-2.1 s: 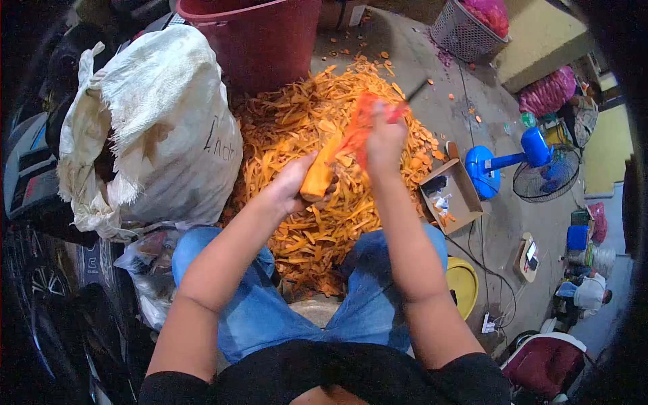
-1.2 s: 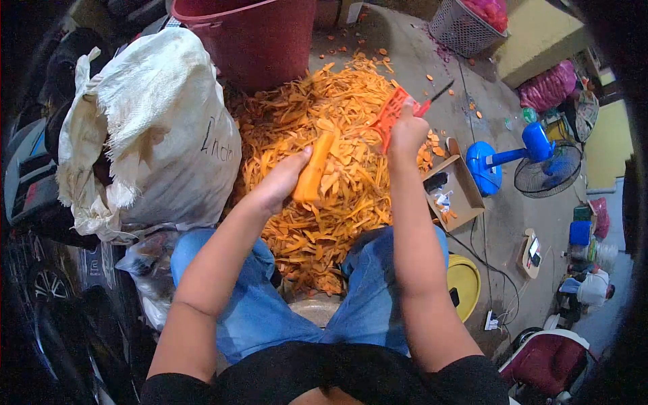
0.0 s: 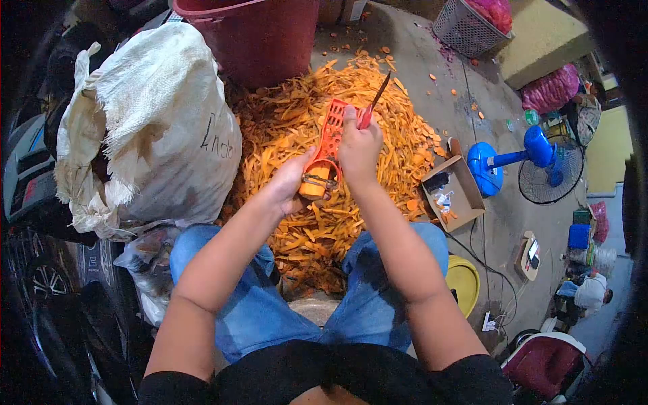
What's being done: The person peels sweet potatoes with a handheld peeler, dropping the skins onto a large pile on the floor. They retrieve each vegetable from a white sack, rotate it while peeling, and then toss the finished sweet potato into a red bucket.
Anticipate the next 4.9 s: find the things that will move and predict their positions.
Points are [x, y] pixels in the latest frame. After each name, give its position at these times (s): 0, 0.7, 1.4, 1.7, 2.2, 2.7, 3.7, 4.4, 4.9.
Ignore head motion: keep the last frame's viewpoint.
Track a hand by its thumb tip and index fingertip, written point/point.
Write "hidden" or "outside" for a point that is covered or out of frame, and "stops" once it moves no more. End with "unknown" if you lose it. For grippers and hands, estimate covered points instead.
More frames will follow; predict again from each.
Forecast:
orange-red plastic peeler: [330, 140] [348, 128] [346, 126] [343, 128] [321, 142] [329, 139] [346, 140] [336, 175] [325, 181]
red-handled knife: [373, 105] [381, 109] [384, 102] [393, 100] [361, 107] [363, 106] [365, 107] [329, 136] [326, 120]
orange sweet potato: [317, 177] [325, 181] [304, 159] [307, 158] [315, 173] [320, 175] [301, 151] [297, 136] [308, 141]
left hand: [310, 147]/[332, 157] [317, 159]/[339, 169] [295, 139]/[315, 150] [297, 139]/[319, 145] [305, 143]/[327, 146] [314, 145]/[333, 153] [303, 138]/[317, 142] [303, 142]/[296, 129] [313, 147]/[310, 128]
right hand: [351, 107]/[351, 125] [371, 104]/[367, 114] [366, 96]/[365, 113] [367, 100]/[360, 116] [342, 110]/[339, 124] [350, 108]/[352, 123] [351, 107]/[355, 116] [327, 150]/[329, 151] [311, 137]/[302, 140]

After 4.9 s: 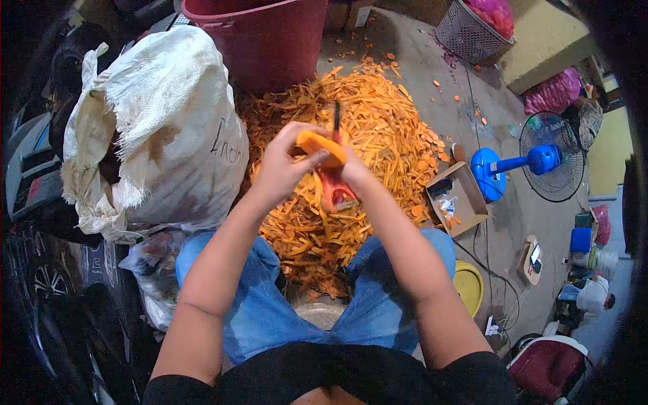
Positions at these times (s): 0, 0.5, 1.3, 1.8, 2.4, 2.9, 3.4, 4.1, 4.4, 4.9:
orange-red plastic peeler: [335, 187] [340, 163] [330, 180] [343, 197] [349, 186] [343, 187] [342, 188] [344, 186] [345, 188] [347, 168]
red-handled knife: [336, 128] [347, 131] [329, 144] [331, 164] [341, 153] [328, 152] [327, 154] [330, 151] [330, 153] [345, 137]
orange sweet potato: [321, 148] [309, 136] [311, 140] [307, 173] hidden hidden hidden hidden hidden hidden
left hand: [327, 154]/[323, 135] [316, 155]/[314, 135] [311, 153]/[307, 140] [302, 185]/[300, 171] [129, 53]/[122, 53] [162, 129]/[161, 126] [170, 127]/[168, 122] [168, 139]/[165, 129] [163, 141]/[158, 129] [83, 149]/[82, 106]
right hand: [322, 144]/[313, 147] [343, 134]/[347, 137] [336, 157]/[338, 154] [340, 183]/[345, 183] [349, 170]/[352, 169] [341, 170]/[344, 169] [339, 169]/[342, 169] [344, 167]/[345, 167] [343, 168]/[346, 168] [348, 152]/[352, 153]

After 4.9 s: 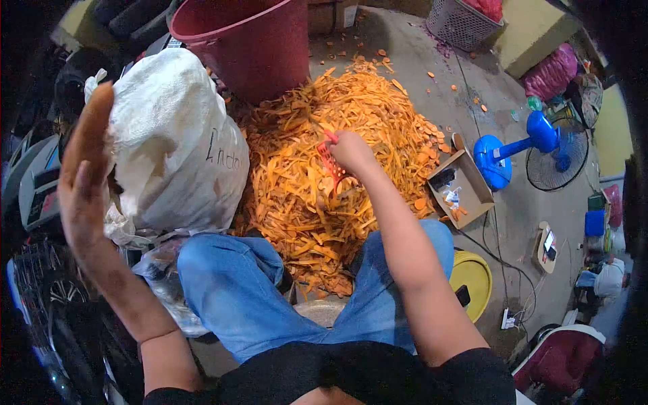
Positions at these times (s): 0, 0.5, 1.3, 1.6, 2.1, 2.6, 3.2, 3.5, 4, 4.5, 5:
orange-red plastic peeler: [332, 164] [353, 130] [327, 137] [315, 150] [306, 155] [307, 154] [316, 144] [361, 117] [340, 128] [309, 149] [303, 149]
red-handled knife: [327, 134] [385, 96] [364, 101] [341, 114] [331, 122] [333, 122] [351, 107] [391, 103] [369, 105] [331, 116] [329, 123]
orange sweet potato: [92, 132] [306, 151] [311, 169] [315, 179] [309, 182] [311, 182] [312, 172] [325, 188] [321, 184] [312, 180] [308, 178]
left hand: [89, 161]/[86, 129] [290, 134]/[310, 135] [303, 150]/[322, 153] [300, 152]/[321, 154] [301, 148]/[322, 153] [299, 148]/[321, 151] [301, 146]/[323, 149] [317, 164]/[337, 182] [312, 159]/[331, 170] [304, 149]/[326, 155] [301, 142]/[321, 148]
right hand: [331, 148]/[336, 149] [364, 105]/[358, 108] [343, 105]/[341, 127] [326, 118]/[326, 130] [317, 122]/[321, 134] [327, 116]/[329, 128] [332, 111]/[332, 126] [382, 95]/[376, 102] [358, 98]/[358, 109] [320, 119]/[324, 128] [318, 122]/[319, 129]

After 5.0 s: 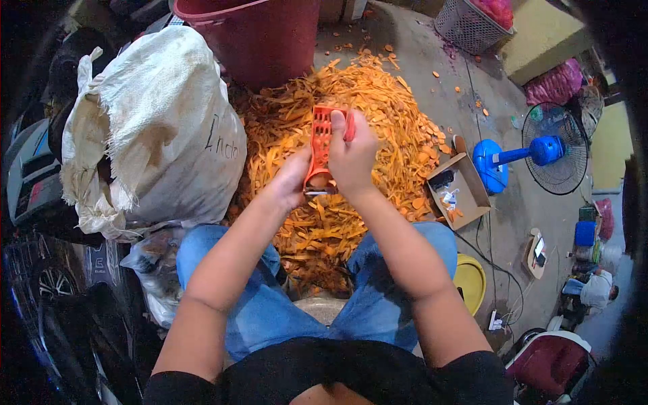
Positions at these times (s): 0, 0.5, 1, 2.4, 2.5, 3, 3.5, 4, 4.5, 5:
orange-red plastic peeler: [320, 146] [328, 142] [356, 121] [348, 121] [392, 110] [382, 110] [324, 145] [326, 143] [349, 125] [325, 143]
red-handled knife: [350, 119] [362, 113] [406, 97] [384, 106] [426, 103] [423, 96] [361, 117] [370, 112] [398, 99] [367, 107]
orange sweet potato: [320, 176] [322, 175] [324, 165] [327, 178] [337, 180] [338, 178] [322, 176] [322, 175] [321, 164] [321, 173]
left hand: [315, 136]/[336, 145] [316, 138]/[339, 147] [323, 148]/[343, 160] [323, 151]/[342, 167] [327, 155]/[348, 173] [327, 155]/[348, 174] [311, 140]/[334, 151] [318, 143]/[338, 154] [316, 142]/[339, 155] [313, 139]/[334, 142]
right hand: [339, 117]/[338, 125] [356, 106]/[353, 123] [381, 95]/[373, 105] [373, 94]/[369, 108] [413, 93]/[404, 103] [404, 91]/[396, 103] [345, 115]/[343, 122] [361, 112]/[354, 120] [377, 101]/[368, 104] [350, 113]/[344, 120]

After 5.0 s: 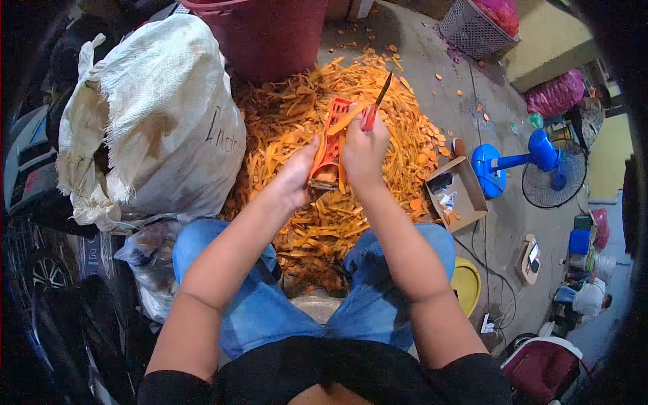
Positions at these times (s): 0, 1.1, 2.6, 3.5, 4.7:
orange-red plastic peeler: [332, 141] [354, 128] [361, 116] [392, 112] [337, 170]
red-handled knife: [376, 106] [392, 107] [403, 86] [418, 106] [332, 136]
orange sweet potato: [325, 170] [339, 171] [314, 151] [339, 195] [306, 138]
left hand: [319, 135]/[339, 140] [357, 182]/[353, 157] [302, 128]/[322, 140] [337, 170]/[353, 192] [307, 157]/[304, 135]
right hand: [359, 111]/[352, 118] [381, 106]/[377, 112] [374, 87]/[370, 99] [409, 98]/[405, 108] [333, 146]/[338, 146]

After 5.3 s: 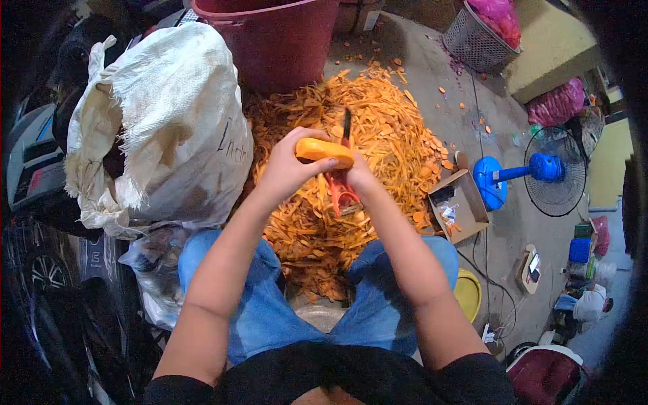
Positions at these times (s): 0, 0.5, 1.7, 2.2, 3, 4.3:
orange-red plastic peeler: [341, 190] [341, 178] [344, 201] [344, 202] [343, 203] [369, 145]
red-handled knife: [346, 134] [343, 143] [334, 168] [330, 176] [323, 177] [402, 109]
orange sweet potato: [324, 153] [315, 145] [303, 192] hidden hidden hidden
left hand: [331, 163]/[323, 141] [320, 169]/[316, 150] [302, 205]/[300, 191] outside [178, 148]/[176, 146] [294, 124]/[327, 138]
right hand: [338, 148]/[326, 146] [339, 153]/[343, 152] [343, 188]/[347, 188] [338, 186]/[344, 186] [339, 190]/[342, 188] [381, 114]/[371, 126]

